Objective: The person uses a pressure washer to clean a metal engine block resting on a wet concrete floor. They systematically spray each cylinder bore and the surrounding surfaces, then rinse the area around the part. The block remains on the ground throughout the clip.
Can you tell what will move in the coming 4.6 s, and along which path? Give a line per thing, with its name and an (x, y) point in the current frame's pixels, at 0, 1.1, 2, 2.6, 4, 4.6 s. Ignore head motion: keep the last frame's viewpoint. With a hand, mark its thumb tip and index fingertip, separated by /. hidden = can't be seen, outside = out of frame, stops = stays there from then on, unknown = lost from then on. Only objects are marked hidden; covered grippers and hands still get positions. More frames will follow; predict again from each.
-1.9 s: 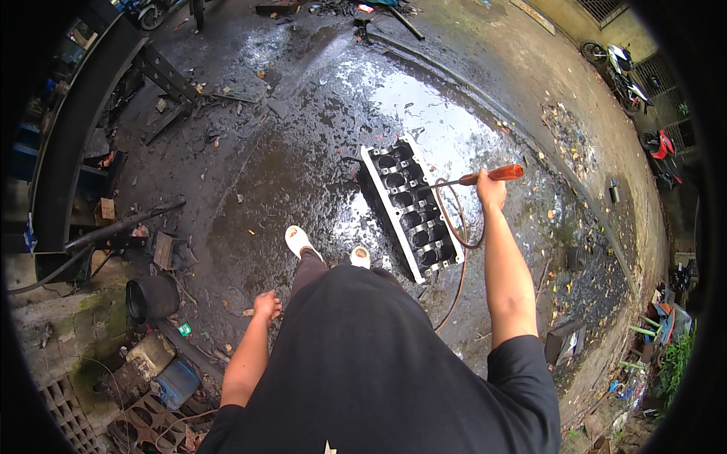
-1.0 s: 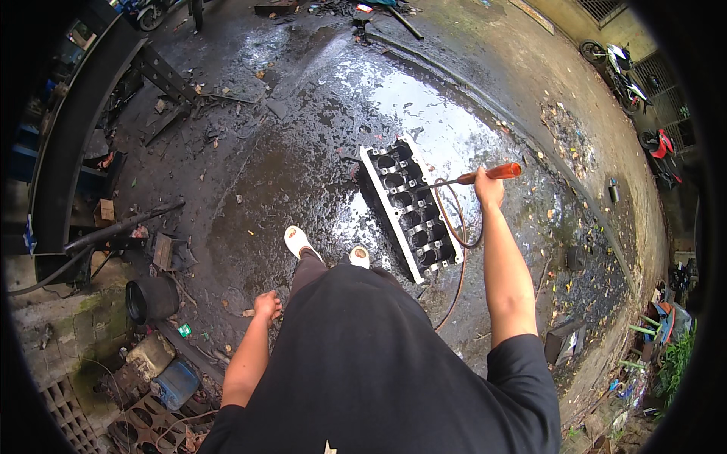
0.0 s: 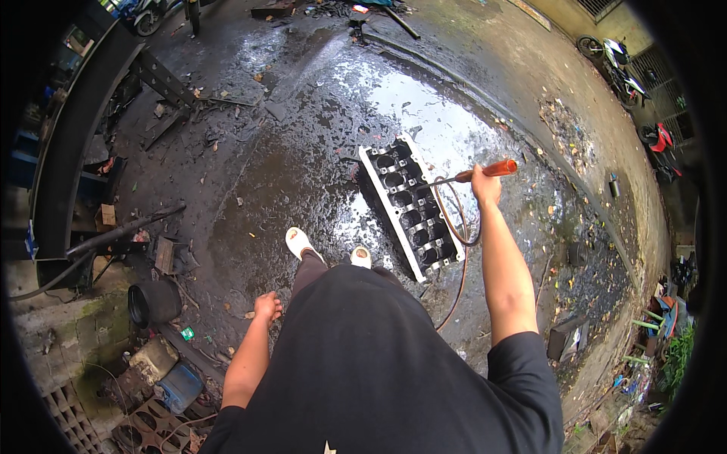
orange-handled pressure washer spray gun with hose: (470, 175) (471, 180) (471, 178) (470, 178) (408, 259) (372, 270)
left hand: (273, 292)/(276, 294) (277, 291)/(281, 294) (276, 289)/(279, 292) (273, 291)/(276, 293) (365, 218)/(364, 219) (393, 234)/(383, 242)
right hand: (477, 168)/(484, 172) (478, 174)/(482, 179) (478, 170)/(482, 176) (476, 172)/(480, 177) (407, 262)/(415, 253) (360, 262)/(376, 252)

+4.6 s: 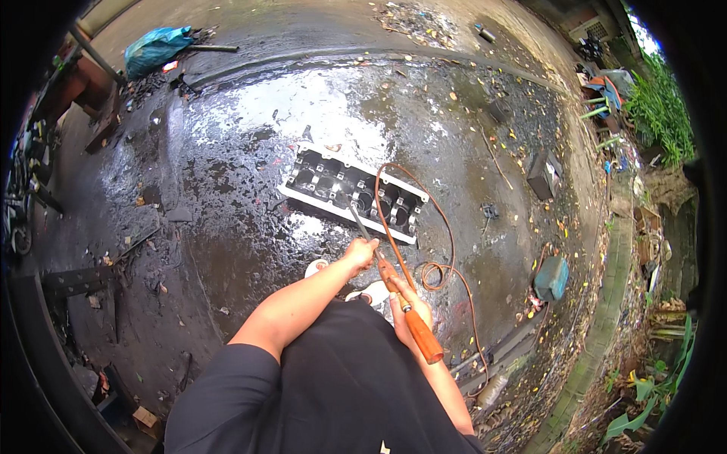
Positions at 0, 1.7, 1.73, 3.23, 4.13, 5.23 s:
orange-handled pressure washer spray gun with hose: (395, 285) (409, 270) (413, 266) (430, 155) (420, 134) (420, 135)
left hand: (377, 240)/(375, 252) (392, 230)/(392, 242) (394, 228)/(394, 241) (321, 314)/(323, 317) (351, 345)/(354, 345) (363, 342)/(365, 342)
right hand: (394, 297)/(396, 278) (407, 280)/(410, 265) (411, 275)/(414, 260) (428, 158)/(421, 152) (418, 134)/(414, 133) (417, 134)/(415, 141)

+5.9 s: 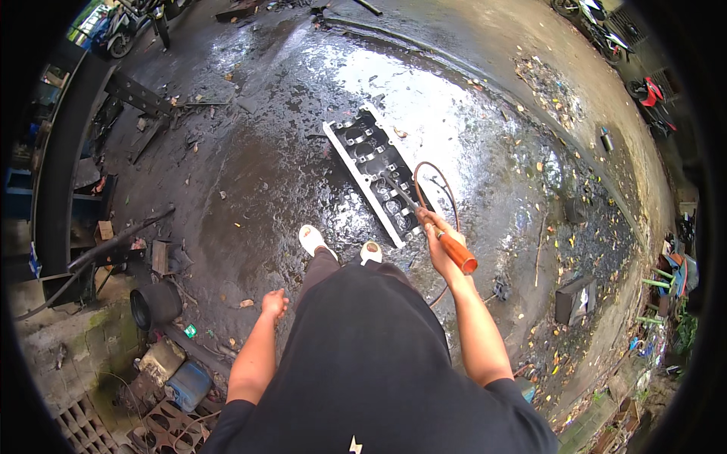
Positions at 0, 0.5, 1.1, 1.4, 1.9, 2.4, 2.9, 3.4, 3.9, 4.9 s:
orange-handled pressure washer spray gun with hose: (429, 225) (416, 233) (367, 249) (362, 248) (364, 245) (364, 249) (362, 250) (359, 248) (358, 246) (352, 231)
left hand: (283, 289)/(285, 292) (359, 220)/(361, 220) (381, 215)/(378, 221) (377, 215)/(374, 221) (376, 214)/(374, 218) (377, 218)/(374, 227) (381, 221)/(379, 224) (380, 216)/(379, 219) (377, 213)/(377, 217) (368, 204)/(367, 207)
right hand: (430, 226)/(430, 211) (413, 236)/(417, 223) (353, 239)/(367, 229) (348, 237)/(363, 227) (350, 236)/(364, 225) (341, 251)/(362, 255) (325, 252)/(341, 260) (333, 262)/(349, 267) (344, 259)/(352, 267) (343, 249)/(352, 249)

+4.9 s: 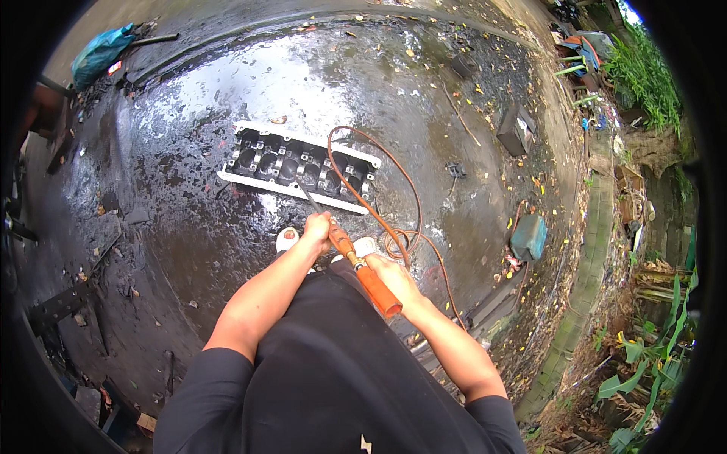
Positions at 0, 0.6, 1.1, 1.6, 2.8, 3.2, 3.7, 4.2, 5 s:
orange-handled pressure washer spray gun with hose: (346, 249) (345, 252) (355, 248) (364, 239) (349, 137) (354, 136) stops
left hand: (329, 212)/(330, 214) (331, 210)/(331, 214) (340, 210)/(342, 211) (346, 202)/(352, 209) (237, 289)/(241, 289) (223, 284)/(227, 285) (232, 283)/(236, 285) stops
right hand: (367, 274)/(371, 267) (360, 273)/(362, 280) (358, 281)/(371, 262) (363, 250)/(365, 236) (351, 131)/(351, 131) (357, 130)/(356, 129) (360, 134)/(362, 131) (364, 135)/(365, 133) (358, 133)/(360, 131)

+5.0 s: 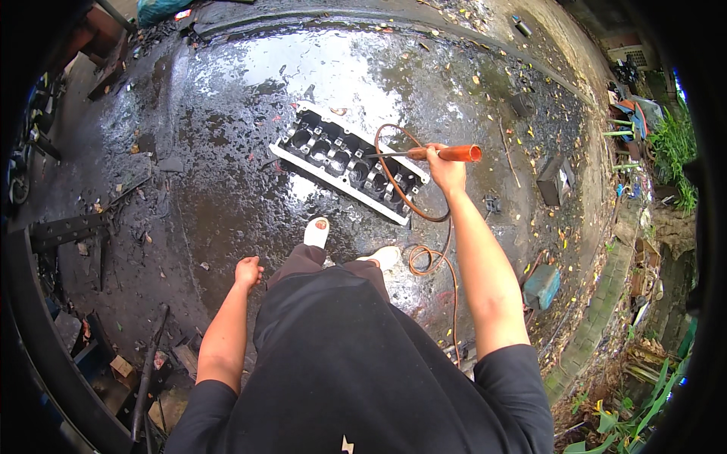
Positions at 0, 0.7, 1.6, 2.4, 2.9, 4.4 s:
orange-handled pressure washer spray gun with hose: (424, 153) (422, 152) (421, 151) (421, 155) (419, 153) (440, 170)
right hand: (429, 149)/(430, 147) (428, 149)/(426, 146) (426, 146)/(427, 143) (427, 152)/(427, 148) (425, 149)/(424, 148) (445, 166)/(445, 164)

